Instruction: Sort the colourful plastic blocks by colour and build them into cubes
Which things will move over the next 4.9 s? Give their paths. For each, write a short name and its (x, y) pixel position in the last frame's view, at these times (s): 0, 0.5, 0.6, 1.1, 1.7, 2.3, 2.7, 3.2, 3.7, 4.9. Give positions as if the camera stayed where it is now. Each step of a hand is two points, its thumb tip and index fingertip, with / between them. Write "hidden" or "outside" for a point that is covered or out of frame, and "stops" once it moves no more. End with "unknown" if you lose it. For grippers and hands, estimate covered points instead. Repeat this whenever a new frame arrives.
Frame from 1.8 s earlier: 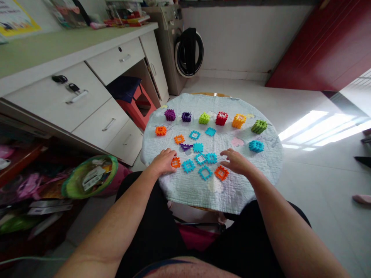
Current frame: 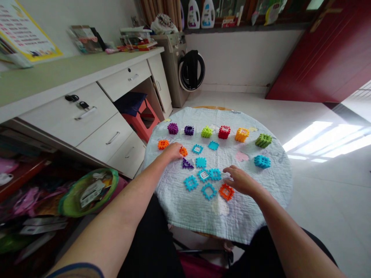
orange square tile: (182, 151) (184, 153) (184, 152) (164, 141) (164, 142) hidden hidden hidden hidden hidden
orange square tile: (184, 152) (184, 154) (185, 154) (164, 142) (164, 143) hidden hidden hidden hidden hidden
blue square tile: (215, 175) (215, 175) (215, 175) (215, 175) (215, 175) (215, 175) (215, 175) (215, 175) (221, 170) (223, 169)
left hand: (181, 157)/(182, 151) (182, 159)/(182, 153) (182, 159)/(181, 152) (162, 147)/(164, 139) (161, 150)/(166, 138) (161, 149)/(167, 134) (191, 185)/(197, 172) (190, 165)/(192, 161) stops
right hand: (226, 180)/(222, 173) (226, 181)/(221, 174) (226, 180)/(222, 174) (225, 181)/(221, 175) (226, 181)/(222, 174) (228, 179)/(224, 172) (237, 175)/(235, 174) (222, 180)/(219, 172) (221, 177)/(219, 166) (203, 182)/(206, 173)

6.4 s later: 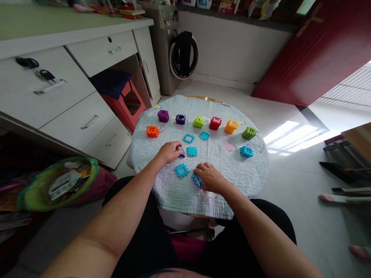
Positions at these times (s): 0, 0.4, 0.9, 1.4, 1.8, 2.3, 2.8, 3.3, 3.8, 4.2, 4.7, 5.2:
orange square window tile: (215, 178) (215, 178) (215, 178) (215, 178) (215, 178) (215, 178) (215, 178) (215, 178) (212, 179) (213, 166) (201, 166) (167, 134)
blue tile with white centre: (197, 178) (198, 178) (198, 177) (206, 169) (253, 149) stops
blue square frame tile: (198, 181) (198, 181) (199, 180) (205, 171) (250, 151) (247, 150) (246, 151) hidden hidden hidden hidden hidden
left hand: (181, 152)/(182, 148) (181, 152)/(182, 148) (182, 152)/(183, 148) (181, 152)/(183, 149) (183, 152)/(183, 149) (182, 152)/(183, 149) (183, 152)/(183, 149) (182, 153)/(182, 149) (177, 152)/(180, 151) (185, 154)/(187, 151) (203, 172)/(204, 162) (166, 139)/(168, 128)
right hand: (202, 185)/(194, 175) (203, 181)/(195, 174) (203, 181)/(196, 174) (209, 176)/(203, 165) (253, 155)/(253, 146) (247, 155)/(248, 146) (247, 157)/(246, 147) (246, 154)/(250, 138) (213, 188)/(212, 175) (214, 164)/(211, 168) (202, 159)/(200, 166) (202, 161)/(201, 159)

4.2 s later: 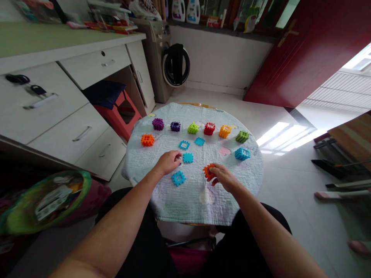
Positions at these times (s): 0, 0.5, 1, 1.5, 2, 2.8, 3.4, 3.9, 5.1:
orange square window tile: (209, 171) (197, 172) (162, 142) (146, 136) (149, 137) hidden hidden hidden hidden
purple triangle tile: (177, 161) (177, 161) (177, 161) (177, 161) (177, 161) (177, 161) (172, 148) (169, 154) (177, 122)
left hand: (181, 161)/(183, 158) (200, 178)/(201, 168) (162, 148)/(163, 136) (142, 142)/(148, 134) (146, 145)/(150, 135) (167, 156)/(170, 148) (169, 148)/(171, 149) (168, 160)/(169, 152) (175, 125)/(175, 121)
right hand: (210, 170)/(208, 173) (198, 166)/(197, 172) (198, 167)/(197, 166) (194, 173)/(193, 171) stops

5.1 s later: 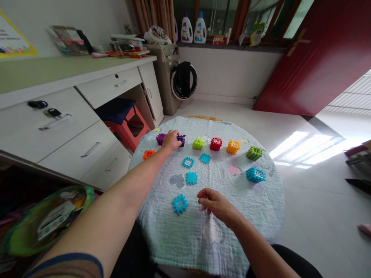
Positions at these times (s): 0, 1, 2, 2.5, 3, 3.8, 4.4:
blue tile with small hole: (180, 204) (180, 204) (183, 191) stops
blue square window tile: (188, 162) (188, 162) (188, 162) (188, 162) (201, 157) (219, 183) (216, 183)
left hand: (179, 141)/(179, 136) (174, 196)/(179, 188) (180, 197)/(187, 185) (176, 179)/(179, 173) (179, 180)/(179, 172) stops
right hand: (199, 202)/(198, 199) (208, 202)/(204, 200) (207, 203)/(205, 201) (192, 170)/(191, 165) (201, 161)/(199, 164) (219, 186)/(220, 177) (214, 189)/(215, 179)

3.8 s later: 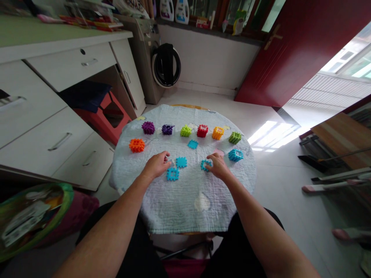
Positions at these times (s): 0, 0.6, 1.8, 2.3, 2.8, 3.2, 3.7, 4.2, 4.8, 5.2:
solid blue square tile: (181, 162) (181, 162) (181, 162) (181, 162) (181, 162) (181, 162) (179, 163) (183, 163) (170, 173) (172, 173)
blue square window tile: (206, 164) (203, 165) (204, 165) (204, 165) (203, 166) (197, 164) (180, 162) (183, 162) (170, 172) (172, 173)
solid blue square tile: (192, 144) (192, 144) (193, 151) (196, 150) (202, 164) (196, 162) (179, 161) (182, 160) (169, 172) (171, 172)
right hand: (206, 167)/(206, 159) (202, 170)/(202, 162) (195, 153)/(198, 146) (197, 156)/(196, 147) (203, 171)/(202, 162) (197, 168)/(197, 159) (181, 168)/(180, 160) (183, 167)/(183, 158) (171, 181)/(172, 170) (173, 181)/(174, 171)

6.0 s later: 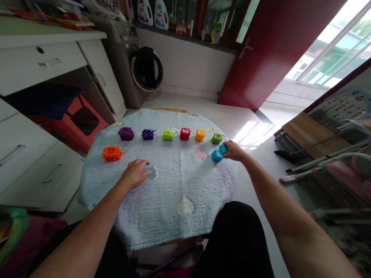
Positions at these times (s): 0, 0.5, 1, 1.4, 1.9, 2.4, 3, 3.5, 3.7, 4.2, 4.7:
stack of orange tiles: (112, 154) (112, 154) (112, 154) (112, 154) (112, 154) (112, 154) (113, 154) (129, 154) (150, 157) (168, 157) (161, 168)
stack of blue tiles: (217, 156) (217, 156) (217, 156) (217, 156) (217, 156) (217, 156) (220, 155) (208, 155) (186, 156) (177, 158) (176, 163)
left hand: (149, 170)/(149, 165) (149, 171)/(149, 165) (149, 170)/(149, 165) (149, 170)/(149, 165) (155, 181)/(158, 178) (151, 168)/(153, 164) (109, 144)/(98, 145) (134, 157)/(129, 148) (152, 158)/(147, 145) (170, 171)/(170, 151) (163, 155)/(163, 152)
right hand: (223, 156)/(221, 147) (220, 158)/(217, 149) (219, 159)/(217, 148) (239, 146)/(239, 146) (195, 190)/(193, 186) (233, 149)/(229, 153) (229, 146)/(223, 150) (206, 151)/(206, 150) (194, 151)/(194, 150) (180, 164)/(181, 151) (178, 153)/(177, 156)

